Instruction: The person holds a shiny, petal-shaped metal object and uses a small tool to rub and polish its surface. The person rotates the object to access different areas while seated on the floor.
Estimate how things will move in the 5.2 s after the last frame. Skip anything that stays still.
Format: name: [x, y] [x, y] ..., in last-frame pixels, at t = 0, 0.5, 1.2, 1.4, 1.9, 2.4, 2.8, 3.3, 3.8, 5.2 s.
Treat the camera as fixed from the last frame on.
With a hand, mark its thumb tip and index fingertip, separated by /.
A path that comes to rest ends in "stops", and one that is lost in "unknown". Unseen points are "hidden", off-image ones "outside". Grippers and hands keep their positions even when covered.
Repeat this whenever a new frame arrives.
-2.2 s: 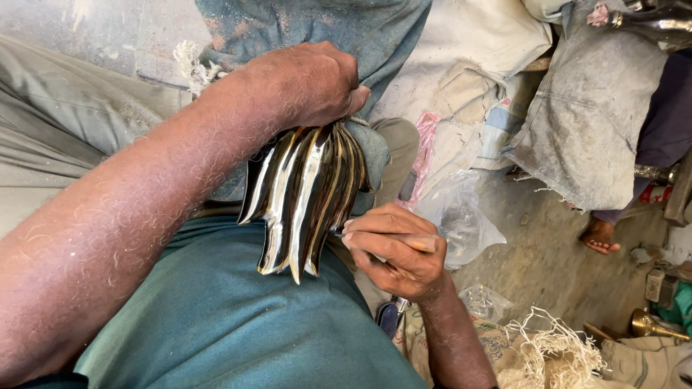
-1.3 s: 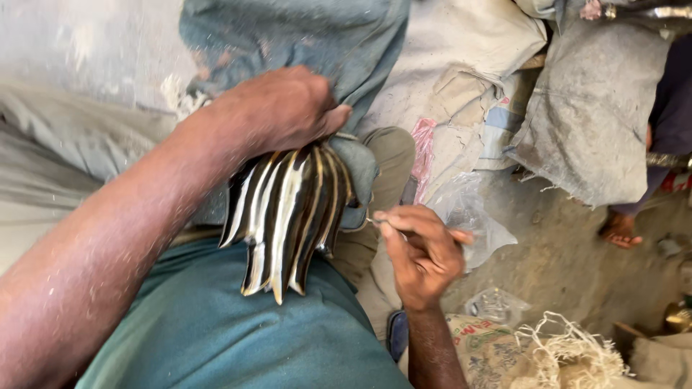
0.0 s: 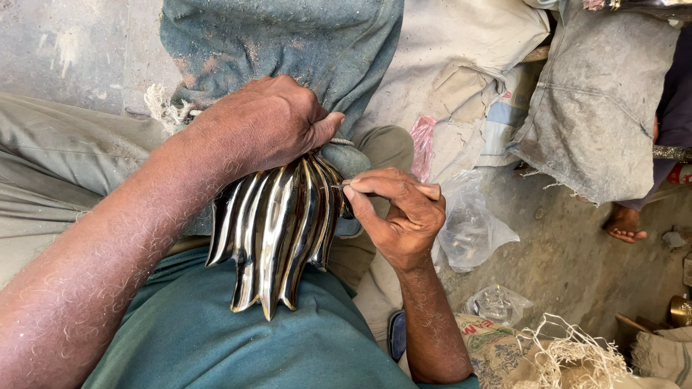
shiny petal-shaped metal ornament: [274, 225] [275, 222] [276, 220] [277, 219] [280, 221] [281, 219] [282, 215] [281, 214] [282, 212] [274, 205]
small wooden-handled metal tool: [389, 189] [384, 199] [385, 214] [387, 231] [382, 231] [382, 231] [378, 241] [373, 254] [371, 260] [353, 226]
left hand: [340, 119]/[295, 139] [340, 114]/[293, 134] [340, 114]/[294, 132] [340, 114]/[297, 131] [340, 111]/[294, 128] [338, 111]/[295, 129] [339, 108]/[301, 121] [339, 104]/[298, 118] [339, 101]/[299, 115] [336, 104]/[307, 116]
right hand: [348, 190]/[357, 183] [350, 201]/[356, 194] [349, 214]/[357, 208] [350, 223]/[359, 224] [349, 223]/[360, 218] [347, 224]/[357, 221] [345, 235]/[353, 233] [339, 246]/[349, 244] [337, 253]/[345, 251] [325, 250]/[325, 242]

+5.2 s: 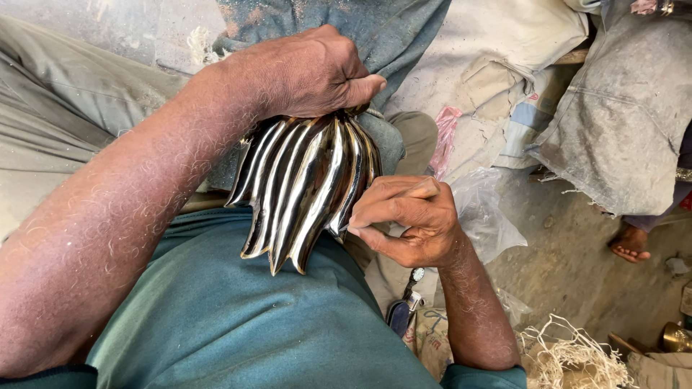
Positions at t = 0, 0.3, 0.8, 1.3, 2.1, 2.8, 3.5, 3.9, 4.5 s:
shiny petal-shaped metal ornament: [306, 182] [307, 184] [310, 185] [307, 184] [306, 183] [309, 176] [321, 170] [313, 167] [311, 169]
small wooden-handled metal tool: [389, 210] [390, 209] [422, 221] [400, 246] [399, 247] [412, 243] [457, 147] [415, 96] [413, 95]
left hand: [385, 85]/[349, 96] [388, 87]/[349, 96] [390, 88]/[345, 100] [387, 90]/[341, 99] [385, 86]/[336, 99] [387, 80]/[341, 100] [390, 60]/[354, 92] [385, 58]/[351, 92] [383, 56]/[350, 91]
right hand: [357, 231]/[361, 222] [353, 230]/[357, 220] [393, 234]/[403, 229] [367, 241]/[380, 237] [367, 243]/[381, 240] [394, 240]/[404, 240] [411, 150]/[430, 139] [378, 103]/[391, 86] [378, 108]/[387, 90]

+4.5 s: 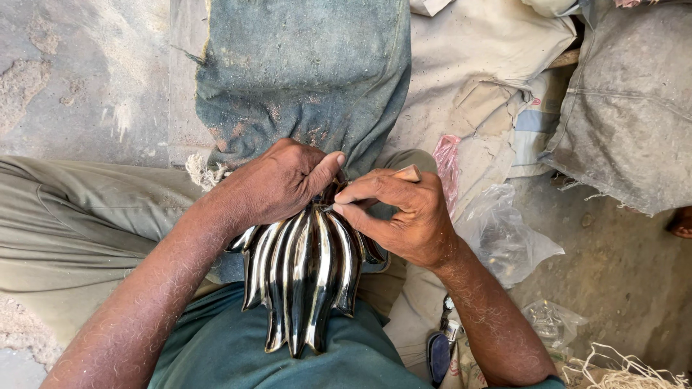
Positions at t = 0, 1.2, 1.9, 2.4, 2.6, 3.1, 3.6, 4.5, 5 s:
shiny petal-shaped metal ornament: [301, 266] [305, 261] [304, 263] [303, 260] [303, 259] [305, 259] [303, 260] [306, 254] [307, 252]
small wooden-handled metal tool: [370, 192] [403, 248] [396, 245] [402, 255] [410, 276] [403, 274] [401, 273] [399, 289] [393, 299]
left hand: [341, 157]/[325, 182] [347, 156]/[317, 180] [347, 157]/[316, 181] [345, 155]/[313, 181] [344, 154]/[316, 178] [347, 156]/[317, 180] [347, 156]/[319, 180] [349, 148]/[315, 172] [348, 145]/[318, 169]
right hand: [343, 208]/[344, 197] [366, 249]/[371, 243] [358, 247]/[364, 238] [362, 260]/[370, 253] [366, 269]/[376, 262] [365, 264]/[373, 256] [363, 264]/[370, 257] [360, 278]/[370, 272] [359, 291]/[368, 283]

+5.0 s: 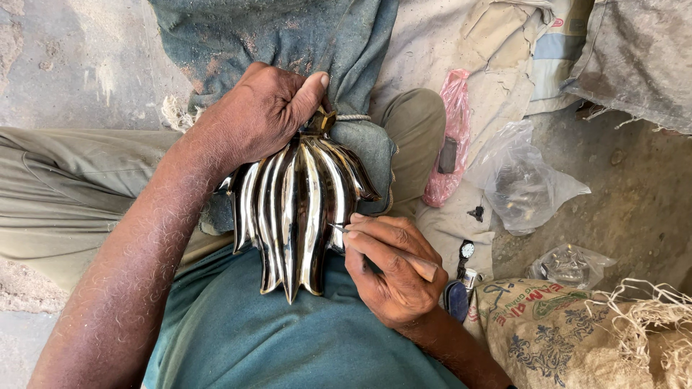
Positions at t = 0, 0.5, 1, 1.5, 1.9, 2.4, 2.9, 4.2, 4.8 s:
shiny petal-shaped metal ornament: [293, 204] [294, 202] [287, 206] [282, 207] [279, 206] [280, 206] stops
small wooden-handled metal tool: [383, 247] [381, 261] [395, 236] [357, 130] [351, 124] [357, 127] [365, 140] [374, 181] [376, 192]
right hand: [347, 241]/[353, 231] [340, 253]/[348, 242] [351, 230]/[353, 222] [322, 149]/[326, 136] [315, 145]/[319, 132] [321, 152]/[324, 135] [328, 161]/[331, 148] [333, 183]/[334, 170] [335, 191]/[339, 180]

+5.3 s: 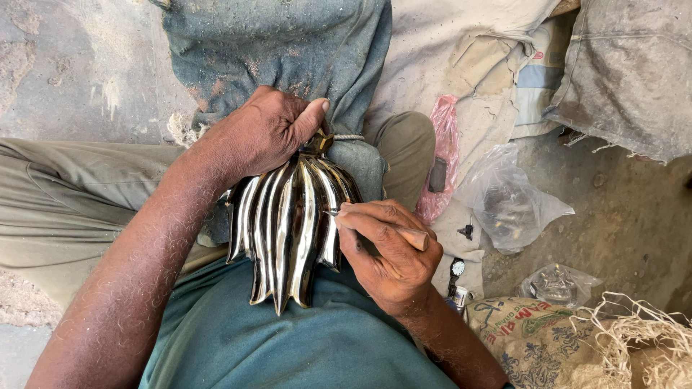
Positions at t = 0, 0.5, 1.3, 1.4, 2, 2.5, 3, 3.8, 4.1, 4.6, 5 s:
shiny petal-shaped metal ornament: [288, 220] [289, 217] [292, 212] [293, 212] [291, 211] [297, 192] [302, 181] stops
small wooden-handled metal tool: [378, 226] [379, 240] [375, 257] [375, 260] [374, 270] [415, 237] [385, 230] [392, 228] [388, 222] [389, 231] [386, 234]
left hand: [325, 105]/[302, 136] [325, 103]/[298, 136] [329, 97]/[301, 131] [328, 97]/[299, 133] [327, 95]/[300, 131] [311, 84]/[292, 121] [315, 87]/[297, 110] [309, 87]/[278, 109] [308, 86]/[284, 108] [305, 81]/[278, 106] [311, 86]/[284, 108]
right hand: [337, 221]/[344, 213] [339, 231]/[347, 224] [338, 247]/[345, 239] [337, 250]/[346, 242] [335, 267]/[340, 253] [387, 234]/[397, 229] [361, 240]/[368, 229] [360, 224]/[371, 217] [355, 226]/[366, 220] [362, 244]/[373, 239] [355, 236]/[365, 227]

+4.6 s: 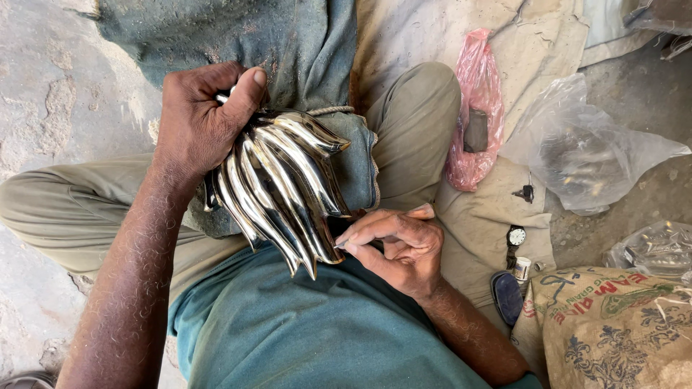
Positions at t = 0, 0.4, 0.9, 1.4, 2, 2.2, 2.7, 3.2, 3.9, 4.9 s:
shiny petal-shaped metal ornament: [277, 180] [277, 182] [280, 181] [281, 184] [283, 183] [290, 179] [238, 201] [278, 241] [262, 252] [265, 246]
small wooden-handled metal tool: [383, 230] [383, 233] [376, 235] [379, 232] [392, 253] [435, 221] [481, 215] [365, 196] [347, 195] [318, 229]
left hand: [259, 75]/[248, 107] [263, 80]/[255, 106] [266, 83]/[257, 102] [264, 78]/[262, 105] [265, 75]/[257, 106] [252, 69]/[257, 102] [179, 191]/[166, 189] [247, 272]/[238, 261] [245, 293]/[224, 282] [245, 282]/[226, 272]
right hand: [354, 246]/[361, 242] [348, 236]/[355, 228] [340, 229]/[345, 216] [340, 237]/[346, 229] [356, 260]/[361, 253] [422, 221]/[427, 206] [453, 204]/[455, 196] [331, 204]/[339, 179] [308, 195]/[308, 184] [290, 219]/[278, 216]

